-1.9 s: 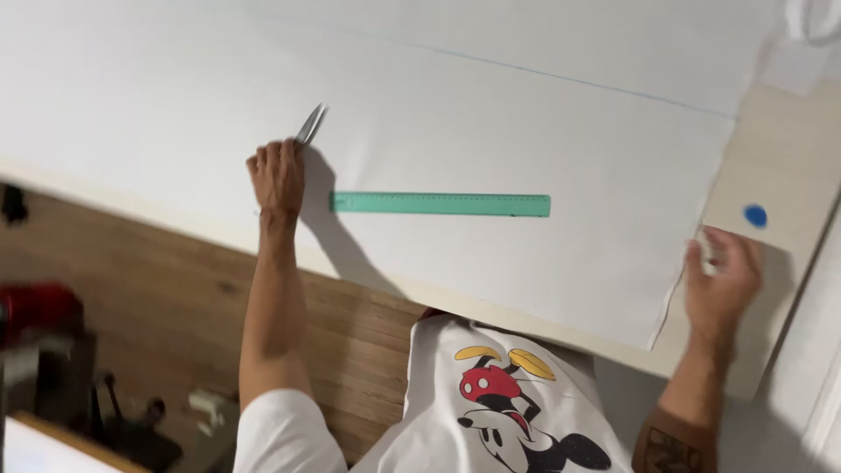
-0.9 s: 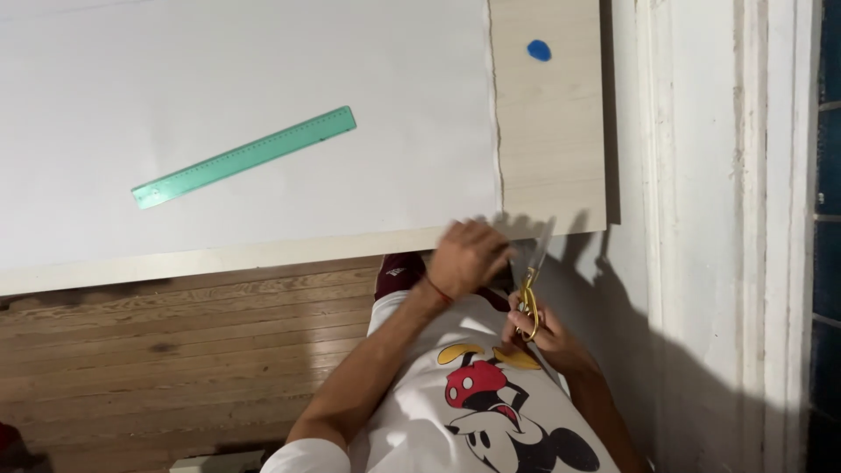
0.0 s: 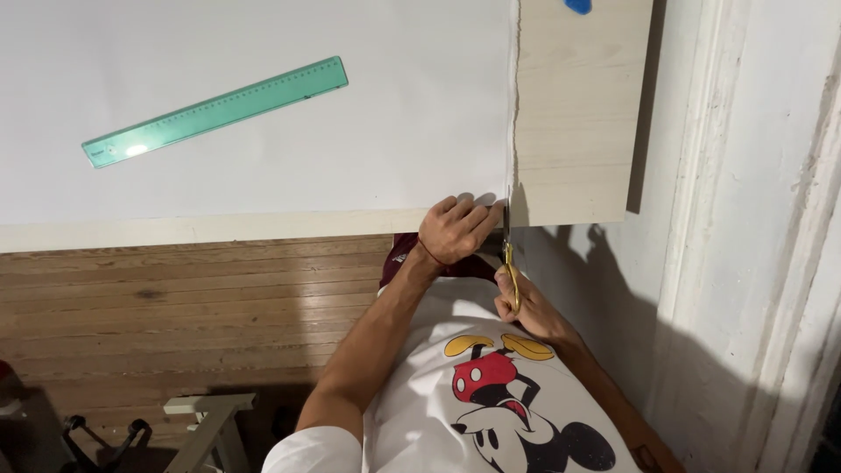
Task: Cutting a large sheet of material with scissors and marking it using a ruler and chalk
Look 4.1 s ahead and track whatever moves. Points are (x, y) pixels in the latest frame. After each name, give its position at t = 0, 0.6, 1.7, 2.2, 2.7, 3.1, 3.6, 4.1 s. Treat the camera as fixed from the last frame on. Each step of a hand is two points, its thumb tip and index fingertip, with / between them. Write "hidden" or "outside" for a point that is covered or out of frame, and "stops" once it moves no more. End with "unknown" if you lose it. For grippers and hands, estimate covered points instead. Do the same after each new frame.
gold-handled scissors: (509, 255) (508, 254) (509, 227) (508, 215) (509, 210) (508, 203) (510, 193) (508, 187)
right hand: (501, 275)/(498, 293) (501, 273)/(496, 290) (505, 253)/(490, 266) (503, 235)/(484, 248) (506, 230)/(486, 244) (505, 220)/(484, 238) (503, 213)/(483, 230) (502, 203)/(482, 224)

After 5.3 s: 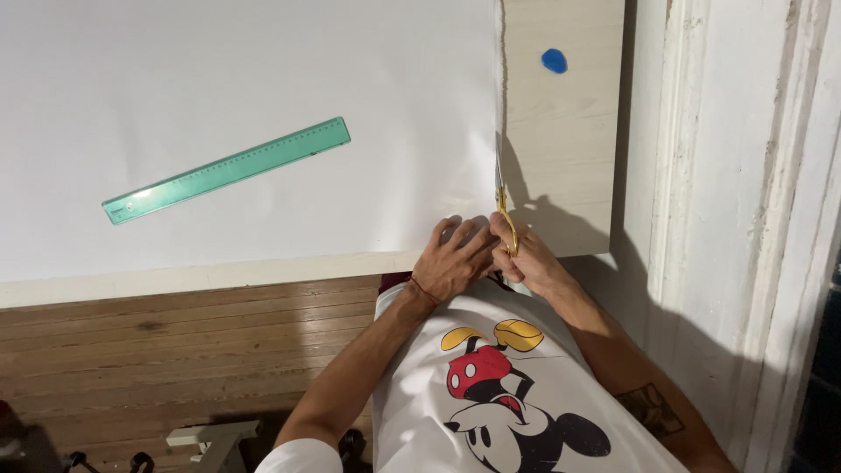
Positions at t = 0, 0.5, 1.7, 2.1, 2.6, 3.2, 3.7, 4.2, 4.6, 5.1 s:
gold-handled scissors: (502, 196) (502, 182) (499, 152) (500, 138) (499, 118) (497, 96) (495, 79) (497, 65) (498, 46) (498, 26)
right hand: (500, 214)/(493, 237) (494, 200)/(491, 227) (493, 169)/(490, 190) (492, 157)/(492, 181) (494, 132)/(491, 163) (496, 108)/(492, 143) (489, 91)/(490, 125) (488, 77)/(491, 110) (489, 57)/(494, 94) (488, 38)/(494, 76)

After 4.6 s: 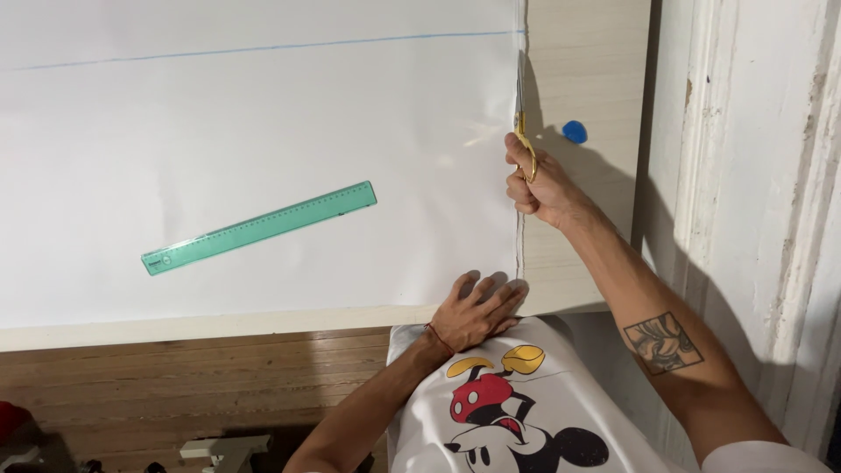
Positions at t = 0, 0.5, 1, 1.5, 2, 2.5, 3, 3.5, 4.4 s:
gold-handled scissors: (520, 121) (521, 103) (519, 85) (521, 59) (521, 41) (518, 26) (529, 8) (550, 44) (572, 227)
left hand: (520, 317)/(523, 293) (521, 317)/(523, 293) (520, 318)/(523, 293) (522, 318)/(524, 289) (521, 317)/(525, 290) (521, 317)/(524, 290) (520, 320)/(526, 294) (519, 322)/(522, 318) unknown
right hand: (511, 132)/(515, 162) (511, 116)/(515, 147) (514, 94)/(516, 133) (517, 65)/(528, 112) (515, 50)/(527, 96) (507, 31)/(514, 78) (524, 5)/(522, 61) (563, 46)/(533, 93) (544, 256)/(564, 245)

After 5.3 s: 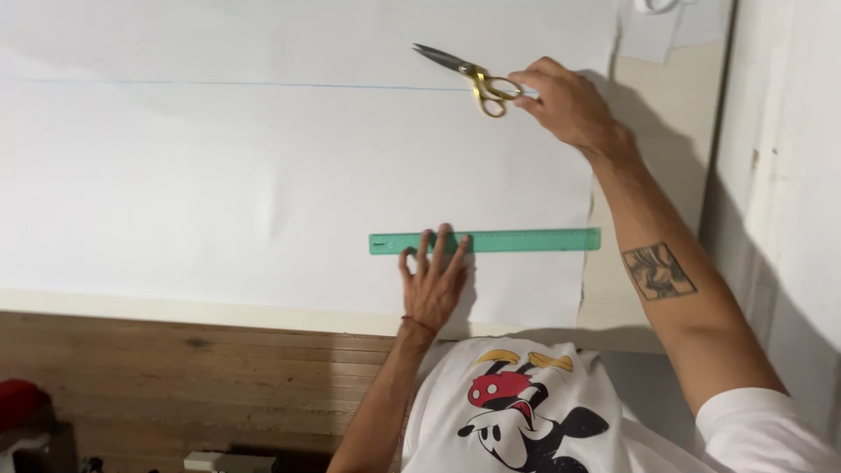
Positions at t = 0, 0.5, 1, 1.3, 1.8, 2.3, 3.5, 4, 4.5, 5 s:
gold-handled scissors: (473, 75) (487, 91) stops
green plastic ruler: (485, 242) (521, 235) (527, 206) (526, 202) (529, 201) (531, 201) (525, 196) (522, 196) (524, 195) (485, 203)
blue tailor's chalk: (644, 187) (644, 190) (626, 220) (615, 232) (619, 229) (621, 228) (519, 171) (502, 179) (494, 214) (538, 164)
left hand: (467, 271)/(464, 235) (471, 268)/(465, 236) (481, 243)/(468, 205) (477, 237)/(465, 199) (478, 237)/(467, 200) (478, 236)/(469, 201) (501, 250)/(483, 202) (499, 253)/(481, 202) (495, 251)/(483, 204) (491, 262)/(471, 212)
right hand: (519, 105)/(515, 79) (632, 197)/(645, 177) (621, 221)/(627, 214) (610, 233)/(613, 227) (614, 231)/(618, 227) (616, 229)/(619, 227) (516, 173)/(519, 164) (497, 183)/(500, 173) (497, 225)/(501, 205) (541, 164)/(547, 193)

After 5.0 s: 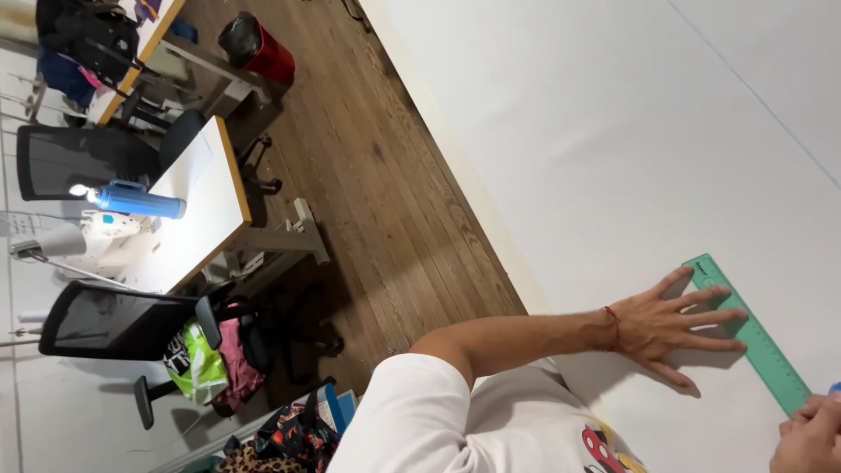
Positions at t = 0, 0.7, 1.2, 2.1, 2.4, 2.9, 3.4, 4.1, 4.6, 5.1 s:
green plastic ruler: (769, 357) (778, 371) (810, 401) (804, 393) (803, 393) (808, 394) (791, 378) stops
blue tailor's chalk: (834, 389) (838, 387) (816, 389) (811, 379) (815, 380) outside (764, 430) (812, 463) outside (839, 396)
left hand: (693, 393)/(741, 344) (698, 407)/(753, 353) (691, 409)/(763, 369) (697, 411)/(772, 365) (699, 410)/(773, 365) (696, 408)/(765, 365) (711, 416)/(753, 366) (595, 376)/(585, 333) (690, 413)/(718, 367) (660, 333)/(661, 310)
right hand: (840, 394)/(803, 417) (822, 387)/outside (804, 392)/(824, 386) (807, 375)/(815, 381) (808, 374)/(820, 381) outside (764, 436)/(753, 432) (794, 447)/(785, 453) outside unknown

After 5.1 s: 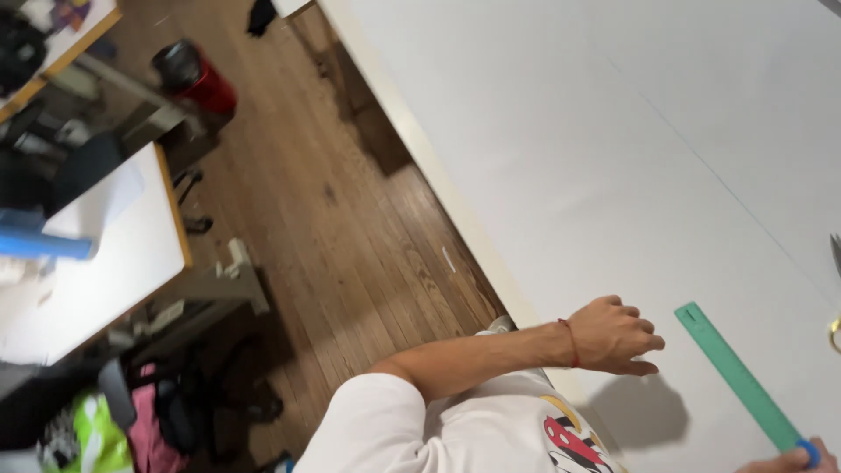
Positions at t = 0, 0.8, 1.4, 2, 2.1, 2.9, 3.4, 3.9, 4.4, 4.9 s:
green plastic ruler: (753, 403) (758, 407) (765, 416) (767, 422) (766, 424) (760, 416) (776, 420) (782, 408) stops
blue tailor's chalk: (795, 414) (759, 428) (768, 435) (775, 440) (775, 441) (778, 441) (742, 308) (716, 304) stops
left hand: (652, 367)/(648, 346) (674, 370)/(708, 345) (677, 374)/(710, 345) (676, 376)/(710, 348) (675, 376)/(709, 348) (676, 374)/(708, 346) (679, 374)/(709, 341) stops

